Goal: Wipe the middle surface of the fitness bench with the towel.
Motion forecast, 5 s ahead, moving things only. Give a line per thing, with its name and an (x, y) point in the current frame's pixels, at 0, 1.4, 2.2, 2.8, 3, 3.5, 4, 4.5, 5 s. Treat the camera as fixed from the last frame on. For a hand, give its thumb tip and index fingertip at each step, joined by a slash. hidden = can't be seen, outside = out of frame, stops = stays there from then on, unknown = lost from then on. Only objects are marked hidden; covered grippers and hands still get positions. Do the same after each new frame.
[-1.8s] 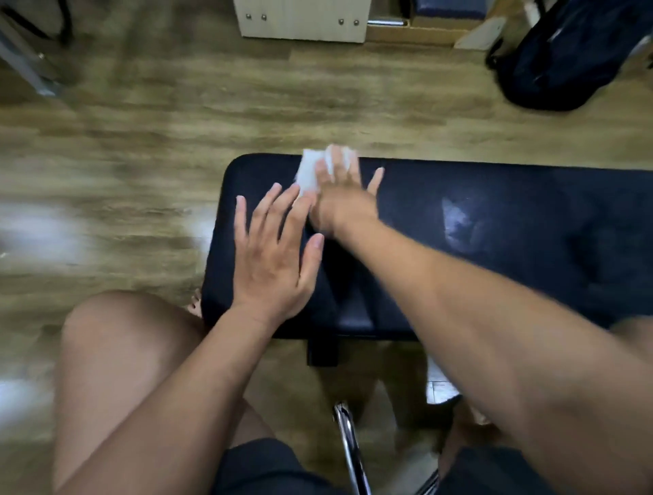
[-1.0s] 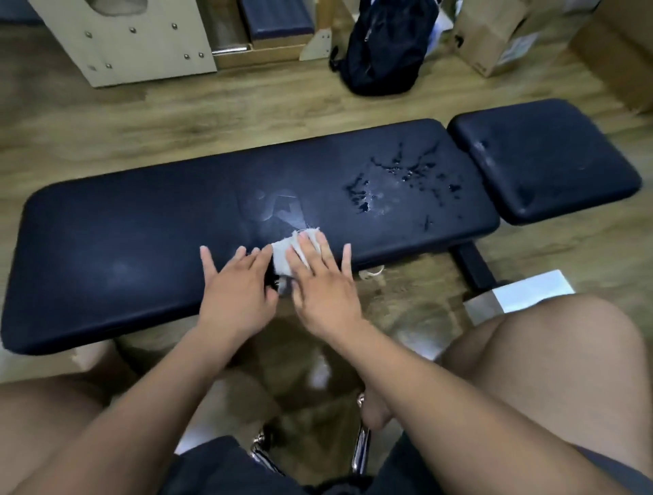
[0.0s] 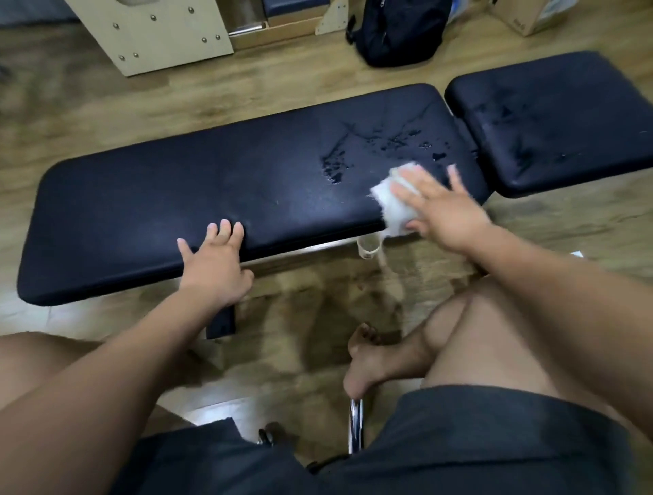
white towel: (398, 197) (387, 188) (428, 173) (391, 187) (465, 174) (411, 177) (347, 200) (369, 190) (440, 162)
left hand: (246, 267)/(236, 220) (321, 207)/(302, 202) (328, 217)/(299, 193) (327, 217)/(299, 189) (328, 216)/(299, 189) (326, 218)/(299, 190) (322, 221)/(301, 187) stops
right hand: (416, 220)/(403, 177) (408, 211)/(400, 163) (433, 201)/(424, 174) (408, 206)/(393, 175) (455, 195)/(448, 170) (414, 208)/(395, 176) (351, 227)/(339, 199) (359, 212)/(364, 184) (422, 190)/(422, 167)

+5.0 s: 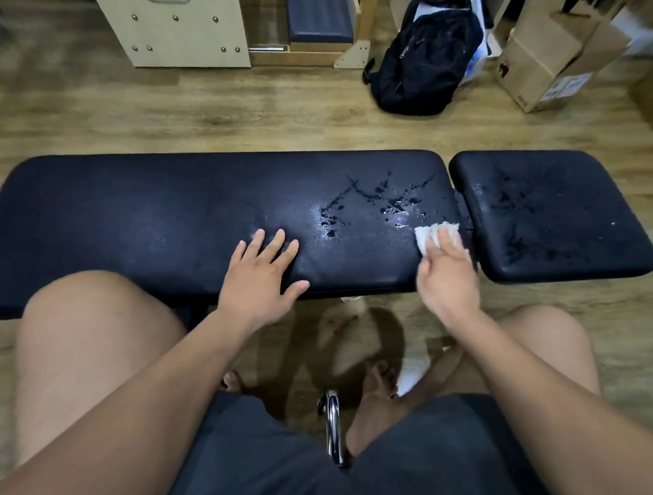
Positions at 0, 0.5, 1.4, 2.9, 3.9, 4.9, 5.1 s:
white towel: (437, 239) (444, 230) (385, 231) (297, 229) (401, 208) (376, 205) (440, 203)
left hand: (306, 278)/(292, 238) (307, 278)/(292, 235) (307, 279)/(293, 236) (303, 277)/(291, 236) (307, 277)/(292, 235) (307, 284)/(295, 217) (304, 291)/(297, 218)
right hand: (415, 263)/(419, 238) (442, 255)/(434, 230) (365, 251)/(365, 236) (307, 247)/(299, 226) (407, 227)/(403, 219) (384, 218)/(370, 201) (443, 212)/(441, 207)

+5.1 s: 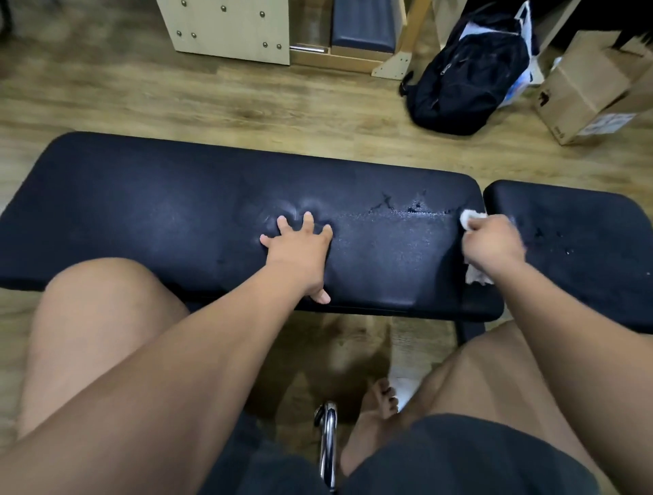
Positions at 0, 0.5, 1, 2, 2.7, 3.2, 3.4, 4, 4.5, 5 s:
white towel: (472, 231) (452, 212) (394, 201) (408, 187) (462, 169) (276, 180) (391, 173) (500, 285) (475, 254) (463, 184)
left hand: (323, 303)/(324, 227) (323, 304)/(325, 226) (324, 305)/(327, 228) (324, 305)/(327, 227) (325, 300)/(329, 221) (323, 301)/(313, 242) (324, 300)/(328, 223) stops
right hand: (476, 240)/(473, 234) (461, 239)/(453, 214) (410, 226)/(393, 199) (404, 202)/(408, 196) (455, 179)/(458, 177) (279, 192)/(269, 182) (391, 196)/(383, 175) (488, 303)/(496, 287) (454, 258)/(476, 244) (440, 192)/(466, 183)

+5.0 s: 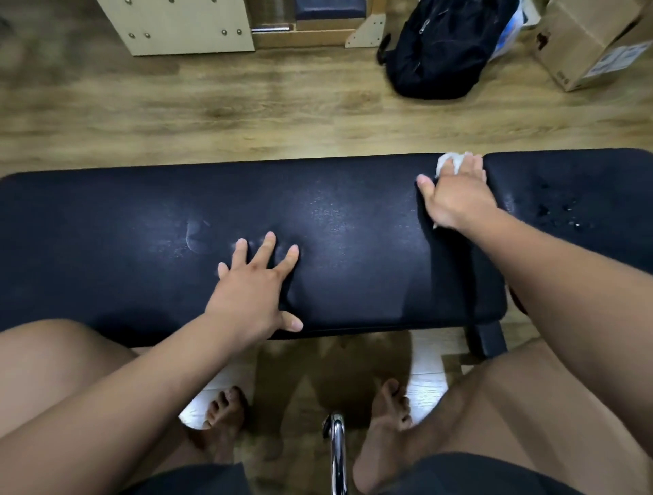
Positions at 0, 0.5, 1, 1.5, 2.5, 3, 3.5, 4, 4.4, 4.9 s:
white towel: (450, 165) (447, 197) (348, 329) (350, 342) (416, 244) (188, 274) (304, 254) (197, 229) (305, 166) (491, 219)
left hand: (304, 320)/(295, 240) (304, 318)/(289, 249) (334, 359)/(345, 366) (343, 351)/(340, 320) (290, 358)/(289, 338) (135, 369)/(115, 312) (183, 355)/(175, 287) (208, 334)/(165, 269) (260, 353)/(253, 286) (264, 355)/(259, 287)
right hand: (423, 179)/(454, 162) (417, 221)/(446, 197) (356, 313)/(337, 299) (346, 326)/(345, 306) (385, 270)/(419, 239) (155, 333)/(186, 270) (331, 293)/(330, 255) (201, 267)/(186, 228) (318, 198)/(302, 165) (489, 261)/(484, 238)

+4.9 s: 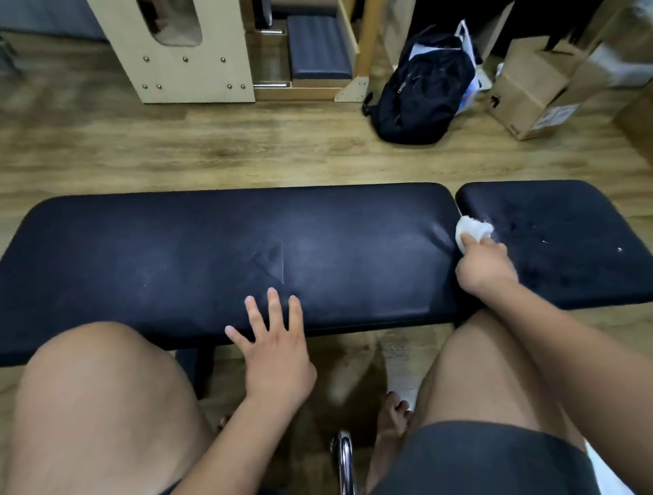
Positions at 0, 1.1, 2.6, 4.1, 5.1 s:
white towel: (472, 232) (491, 284) (503, 235) (461, 203) (495, 272)
left hand: (292, 351)/(287, 290) (352, 319)/(319, 263) (387, 304)/(368, 244) (395, 308)/(382, 242) (394, 312)/(382, 250)
right hand: (475, 265)/(468, 248) (501, 285)/(493, 302) (497, 249)/(486, 245) (468, 216)/(473, 221) (500, 292)/(497, 290)

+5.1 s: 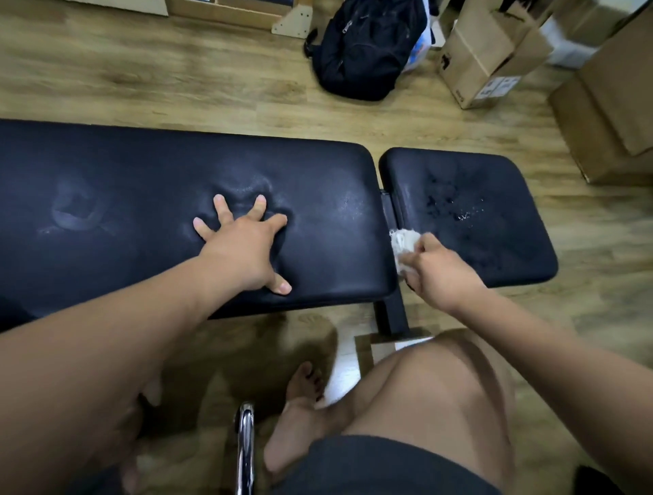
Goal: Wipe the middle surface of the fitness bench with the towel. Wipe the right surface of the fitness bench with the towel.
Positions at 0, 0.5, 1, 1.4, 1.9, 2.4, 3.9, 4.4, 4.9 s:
white towel: (404, 248) (400, 241) (445, 299) (478, 293) (535, 275) (511, 270) (541, 205) (549, 217) (486, 145)
left hand: (288, 290)/(284, 217) (287, 288)/(283, 220) (289, 287)/(285, 219) (288, 288)/(303, 221) (367, 312)/(402, 253) (360, 292)/(406, 248) (399, 259)/(382, 228) (400, 262)/(384, 231) (395, 263)/(383, 231)
right hand: (405, 269)/(405, 267) (414, 263)/(405, 251) (460, 312)/(453, 302) (458, 295)/(483, 287) (529, 279)/(539, 276) (507, 277)/(519, 272) (550, 193)/(524, 209) (567, 195)/(524, 207) (495, 124)/(478, 150)

